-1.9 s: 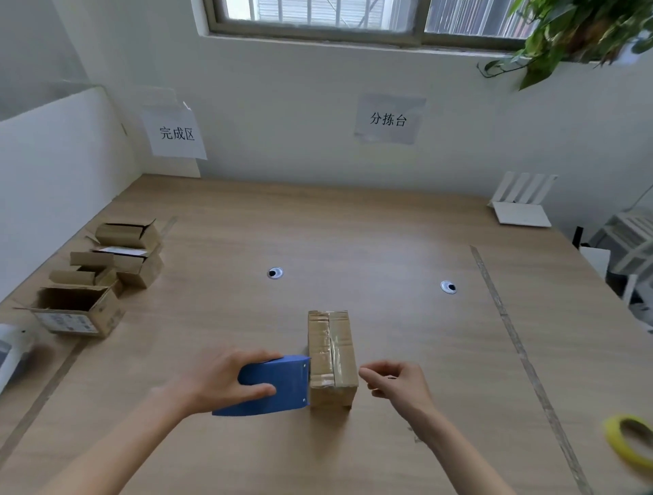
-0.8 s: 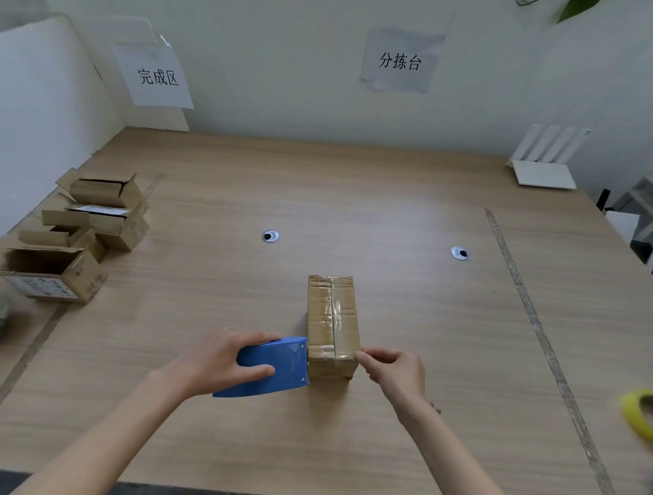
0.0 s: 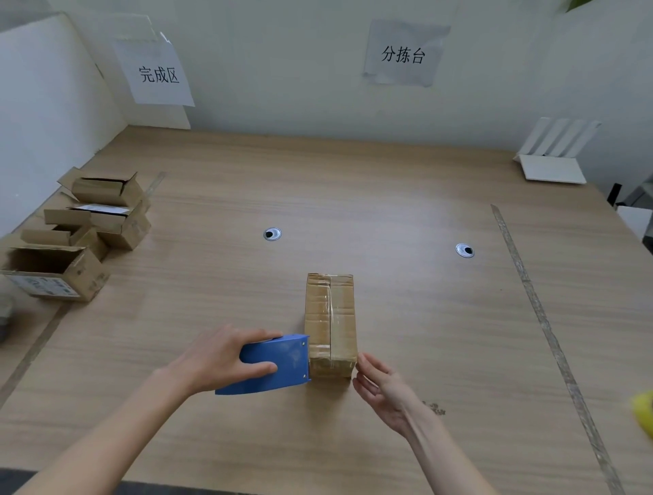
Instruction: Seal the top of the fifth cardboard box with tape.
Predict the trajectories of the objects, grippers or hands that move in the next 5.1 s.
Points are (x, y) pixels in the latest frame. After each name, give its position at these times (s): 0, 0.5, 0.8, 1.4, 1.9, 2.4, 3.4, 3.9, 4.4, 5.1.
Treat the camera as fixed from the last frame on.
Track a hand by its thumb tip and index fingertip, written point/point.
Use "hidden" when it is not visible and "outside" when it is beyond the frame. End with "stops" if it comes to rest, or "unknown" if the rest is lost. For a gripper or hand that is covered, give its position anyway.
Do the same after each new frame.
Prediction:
blue tape dispenser with yellowish roll: (263, 364) (260, 362) (257, 365) (250, 366) (227, 358) (232, 349) (248, 350) (223, 367) stops
left hand: (273, 366)/(286, 337) (270, 362)/(282, 330) (268, 365)/(281, 332) (261, 365)/(274, 333) (240, 356)/(255, 326) (242, 347)/(255, 315) (271, 346)/(268, 331) (234, 394)/(235, 361) (232, 399)/(230, 358) (241, 381)/(235, 354)
right hand: (357, 361)/(355, 356) (343, 356)/(337, 357) (343, 359)/(345, 360) (309, 362)/(311, 356) (319, 366)/(313, 356) (292, 351)/(311, 351) (293, 354)/(309, 353) (297, 351)/(307, 343) (301, 359)/(300, 351) (298, 354)/(298, 332)

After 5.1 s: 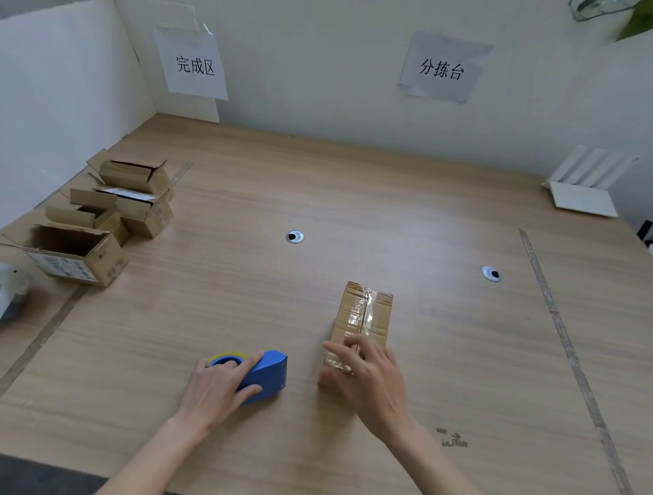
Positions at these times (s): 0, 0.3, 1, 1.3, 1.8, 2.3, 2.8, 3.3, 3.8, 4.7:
brown cardboard box with label: (357, 337) (358, 337) (378, 347) (394, 350) (392, 346) (385, 346) stops
blue tape dispenser with yellowish roll: (246, 375) (248, 377) (248, 387) (248, 387) (248, 387) (248, 387) (249, 386) (281, 356) (311, 327) (317, 377)
left hand: (261, 391)/(257, 360) (268, 389)/(257, 364) (327, 335)/(316, 296) (378, 360)/(374, 311) (387, 376)/(376, 327) (371, 381)/(357, 333) (269, 408)/(261, 353) (284, 372)/(289, 326) (308, 347)/(321, 300) (326, 375)/(338, 331)
right hand: (327, 369)/(327, 345) (325, 360)/(354, 325) (411, 378)/(384, 333) (447, 382)/(411, 344) (404, 350)/(398, 326) (401, 345)/(386, 328) (367, 356)/(356, 330) (342, 340)/(335, 316) (351, 317)/(345, 309) (427, 382)/(430, 385)

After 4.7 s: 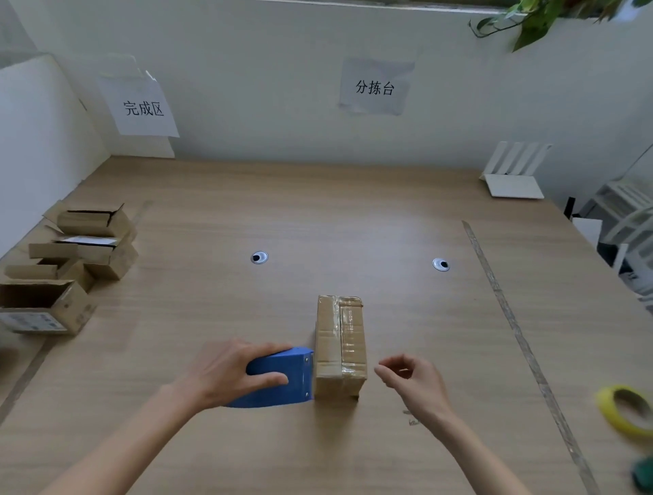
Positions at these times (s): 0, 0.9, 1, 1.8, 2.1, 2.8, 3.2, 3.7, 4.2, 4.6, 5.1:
brown cardboard box with label: (340, 347) (340, 347) (340, 347) (340, 347) (340, 347) (338, 339) (333, 339) (334, 339) (331, 339) (328, 339) (325, 336)
blue tape dispenser with yellowish roll: (269, 378) (269, 382) (269, 380) (278, 374) (279, 374) (275, 374) (274, 380) (268, 372) (264, 369) (251, 365) (250, 363)
left hand: (283, 376)/(292, 337) (281, 376)/(289, 346) (280, 375)/(288, 345) (290, 369)/(297, 342) (292, 370)/(298, 344) (289, 369)/(295, 342) (288, 375)/(294, 347) (279, 368)/(286, 338) (278, 363)/(284, 335) (264, 360)/(269, 333) (266, 356)/(270, 331)
right hand: (376, 368)/(378, 371) (369, 373)/(373, 376) (368, 372)/(371, 375) (366, 368)/(370, 356) (372, 371)/(384, 363) (360, 363)/(357, 361) (321, 365)/(324, 353) (318, 372)/(323, 356) (310, 355)/(315, 351) (311, 351)/(309, 345) (297, 359)/(297, 346)

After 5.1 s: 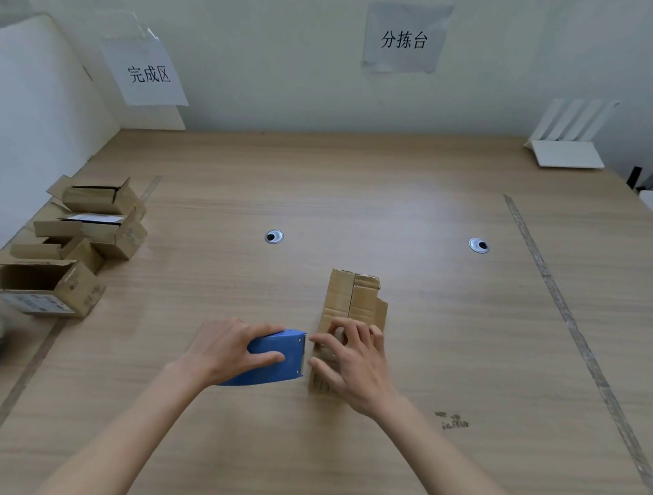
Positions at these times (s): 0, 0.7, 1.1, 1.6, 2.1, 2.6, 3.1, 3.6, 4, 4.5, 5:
brown cardboard box with label: (348, 329) (343, 328) (343, 329) (347, 327) (345, 326) (351, 327) (358, 326) (357, 325) (357, 326) (355, 325) (361, 325)
blue tape dispenser with yellowish roll: (262, 357) (256, 365) (227, 361) (240, 371) (238, 369) (230, 373) stops
left hand: (279, 352)/(284, 321) (271, 361)/(275, 331) (264, 360)/(255, 344) (260, 368)/(255, 354) (263, 383)/(252, 341) (319, 331)/(310, 306) (352, 328)/(346, 295) (347, 328)/(346, 299) (348, 329)/(347, 299) (348, 330)/(348, 300) (345, 319)/(339, 297)
right hand: (315, 355)/(315, 339) (302, 372)/(303, 352) (302, 371)/(305, 353) (311, 364)/(318, 349) (307, 360)/(313, 351) (346, 333)/(332, 319) (382, 339)/(382, 325) (385, 368)/(383, 354) (376, 365)/(380, 358) (369, 364)/(371, 337) (391, 323)/(382, 316)

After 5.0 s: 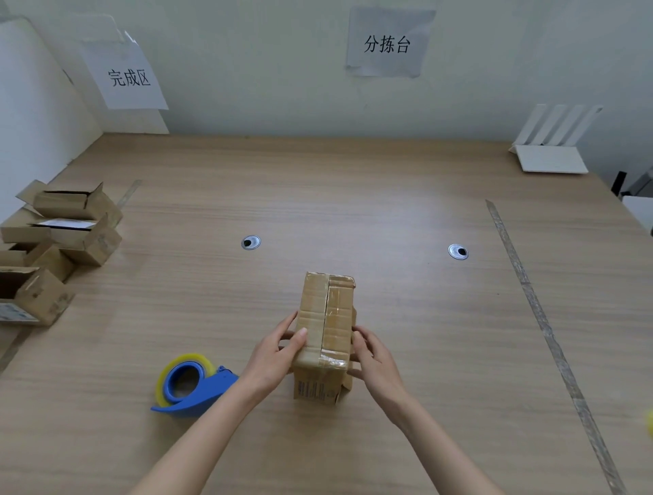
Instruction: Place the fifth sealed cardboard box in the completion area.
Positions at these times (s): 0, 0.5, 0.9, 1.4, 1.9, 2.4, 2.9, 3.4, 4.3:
brown cardboard box with label: (325, 335) (336, 259) (340, 163) (289, 127) (4, 189) outside outside outside outside
left hand: (307, 329)/(303, 307) (294, 240)/(303, 259) (298, 130)/(314, 133) (288, 137)/(211, 71) outside outside outside outside outside
right hand: (354, 334)/(347, 325) (379, 267)/(360, 258) (391, 172)/(378, 182) (379, 165)/(359, 124) (135, 190)/(140, 151) outside outside outside/(9, 335) outside/(29, 321)

